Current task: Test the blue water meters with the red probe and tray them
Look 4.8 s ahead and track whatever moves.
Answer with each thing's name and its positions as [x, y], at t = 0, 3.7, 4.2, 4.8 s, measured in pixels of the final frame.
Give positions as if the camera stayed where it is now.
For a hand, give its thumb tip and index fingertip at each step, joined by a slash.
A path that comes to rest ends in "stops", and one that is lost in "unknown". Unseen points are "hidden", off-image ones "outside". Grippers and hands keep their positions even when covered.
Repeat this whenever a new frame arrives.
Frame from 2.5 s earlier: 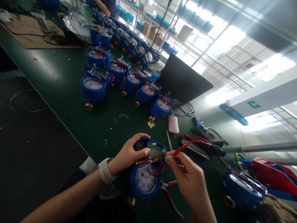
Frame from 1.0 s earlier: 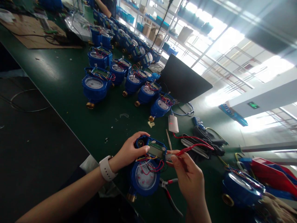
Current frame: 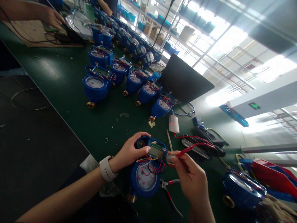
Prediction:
red test probe with grey tip: [176, 156] hidden hidden [214, 170]

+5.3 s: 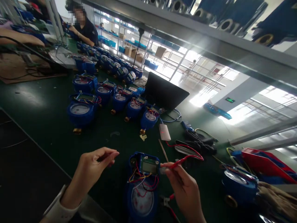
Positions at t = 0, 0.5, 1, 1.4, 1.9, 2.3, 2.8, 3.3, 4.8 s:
left hand: [118, 152]/[117, 151] [124, 154]/[129, 146] [139, 159]/[141, 151] [138, 159]/[142, 152] [138, 160]/[142, 152] [138, 160]/[142, 152] [142, 161]/[142, 154] stops

